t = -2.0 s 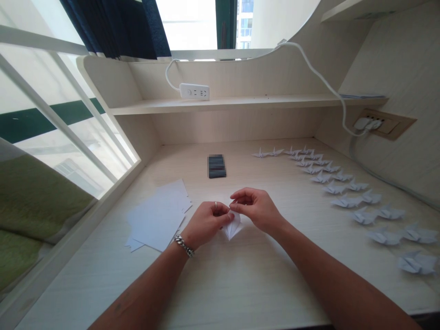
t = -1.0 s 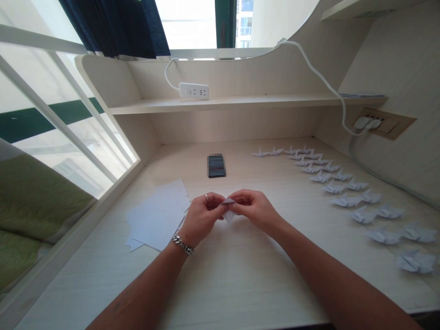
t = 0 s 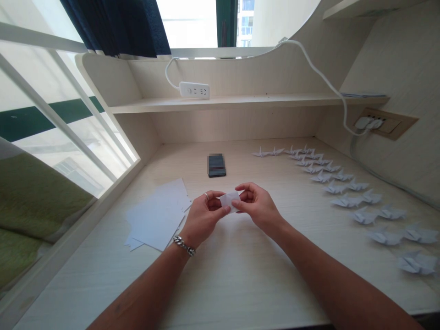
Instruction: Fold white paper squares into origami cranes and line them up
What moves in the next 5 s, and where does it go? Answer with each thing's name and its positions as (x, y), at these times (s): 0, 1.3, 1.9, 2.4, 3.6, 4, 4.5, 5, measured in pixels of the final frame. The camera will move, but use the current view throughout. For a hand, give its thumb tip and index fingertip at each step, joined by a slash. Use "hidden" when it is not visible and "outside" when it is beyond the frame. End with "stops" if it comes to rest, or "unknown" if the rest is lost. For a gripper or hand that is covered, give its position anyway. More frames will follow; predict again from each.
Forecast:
left hand: (232, 207)/(226, 197) (228, 197)/(226, 191) (229, 198)/(226, 192) (231, 201)/(227, 194) (225, 198)/(223, 191) (227, 198)/(223, 188) (232, 207)/(230, 192) (226, 208)/(228, 200)
right hand: (232, 203)/(235, 191) (233, 200)/(229, 194) (231, 198)/(225, 200) (230, 197)/(225, 201) (233, 199)/(225, 196) (236, 192)/(233, 188) (232, 199)/(230, 195) (232, 205)/(227, 198)

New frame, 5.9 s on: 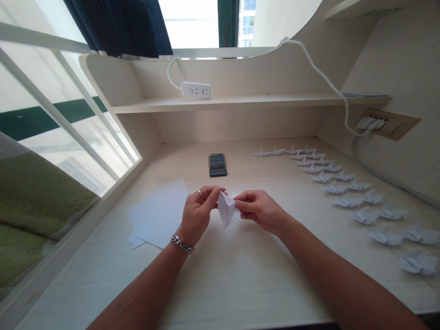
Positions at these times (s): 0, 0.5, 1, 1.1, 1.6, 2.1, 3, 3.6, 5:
left hand: (221, 192)/(225, 192) (230, 204)/(227, 194) (231, 206)/(228, 193) (230, 205)/(228, 192) (225, 204)/(227, 192) (227, 205)/(230, 194) (228, 205)/(235, 195) (237, 207)/(234, 191) (238, 206)/(233, 192)
right hand: (235, 203)/(233, 203) (234, 198)/(232, 194) (237, 201)/(228, 193) (238, 201)/(228, 194) (233, 206)/(224, 196) (233, 202)/(228, 196) (228, 208)/(227, 199) (235, 195)/(233, 198) (234, 200)/(231, 199)

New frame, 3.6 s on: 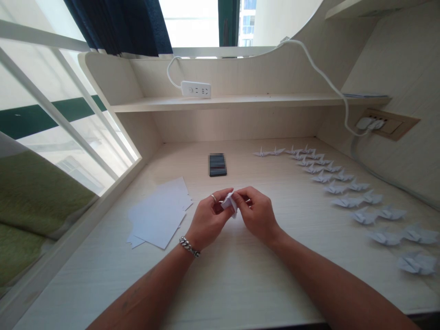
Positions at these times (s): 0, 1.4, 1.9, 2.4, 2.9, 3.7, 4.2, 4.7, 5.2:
left hand: (237, 207)/(234, 190) (238, 206)/(233, 192) (237, 204)/(235, 192) (240, 213)/(237, 194) (240, 215)/(240, 194) (243, 218)/(241, 198) (240, 212)/(239, 197) (233, 207)/(234, 194) (234, 199)/(232, 201)

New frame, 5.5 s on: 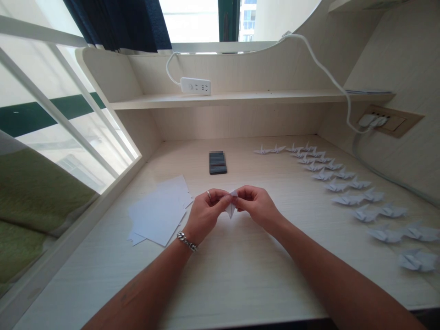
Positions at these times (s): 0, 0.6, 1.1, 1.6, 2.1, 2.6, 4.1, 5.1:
partly folded white paper crane: (232, 204) (236, 198) (232, 196) (229, 199) (235, 212) (232, 204) (237, 193) (231, 204)
left hand: (232, 195)/(231, 197) (231, 196)/(234, 193) (230, 196)/(231, 195) (233, 196)/(229, 199) (240, 204)/(236, 211) (236, 202)/(233, 207) (238, 204)/(232, 196) (230, 199)/(229, 196)
right hand: (230, 199)/(232, 198) (232, 198)/(235, 197) (233, 195)/(230, 197) (230, 197)/(229, 198) (231, 199)/(231, 201) (235, 191)/(232, 196) (236, 189)/(236, 189) (232, 199)/(231, 195)

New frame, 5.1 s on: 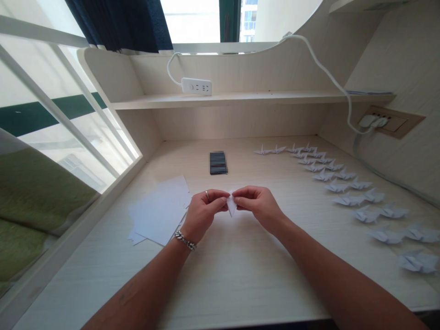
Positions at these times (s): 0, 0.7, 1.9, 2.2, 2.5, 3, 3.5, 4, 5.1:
left hand: (230, 199)/(230, 196) (235, 202)/(232, 207) (231, 199)/(230, 202) (231, 201)/(229, 205) (230, 202)/(229, 206) (227, 201)/(227, 207) (228, 197)/(226, 202) (231, 201)/(231, 205) (228, 202)/(227, 207)
right hand: (233, 199)/(232, 195) (231, 198)/(232, 197) (233, 197)/(233, 200) (232, 200)/(231, 204) (232, 201)/(233, 206) (232, 201)/(232, 207) (232, 198)/(233, 203) (235, 194)/(235, 198) (234, 194)/(234, 198)

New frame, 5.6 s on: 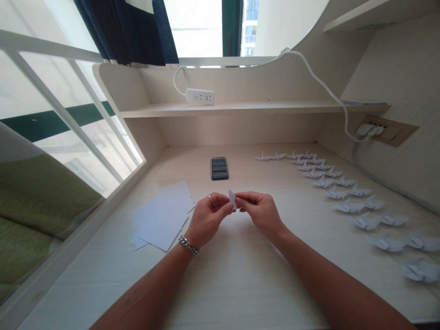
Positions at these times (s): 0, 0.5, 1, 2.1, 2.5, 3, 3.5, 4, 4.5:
partly folded white paper crane: (232, 200) (232, 198) (233, 197) (234, 206) (236, 209) (236, 212) (236, 212) (236, 212) (237, 217)
left hand: (235, 205)/(231, 204) (237, 206)/(231, 203) (235, 205)/(231, 203) (234, 205)/(232, 207) (235, 205)/(233, 206) (236, 207)/(233, 202) (235, 208)/(234, 200) (235, 209)/(235, 200) (235, 213)/(234, 194)

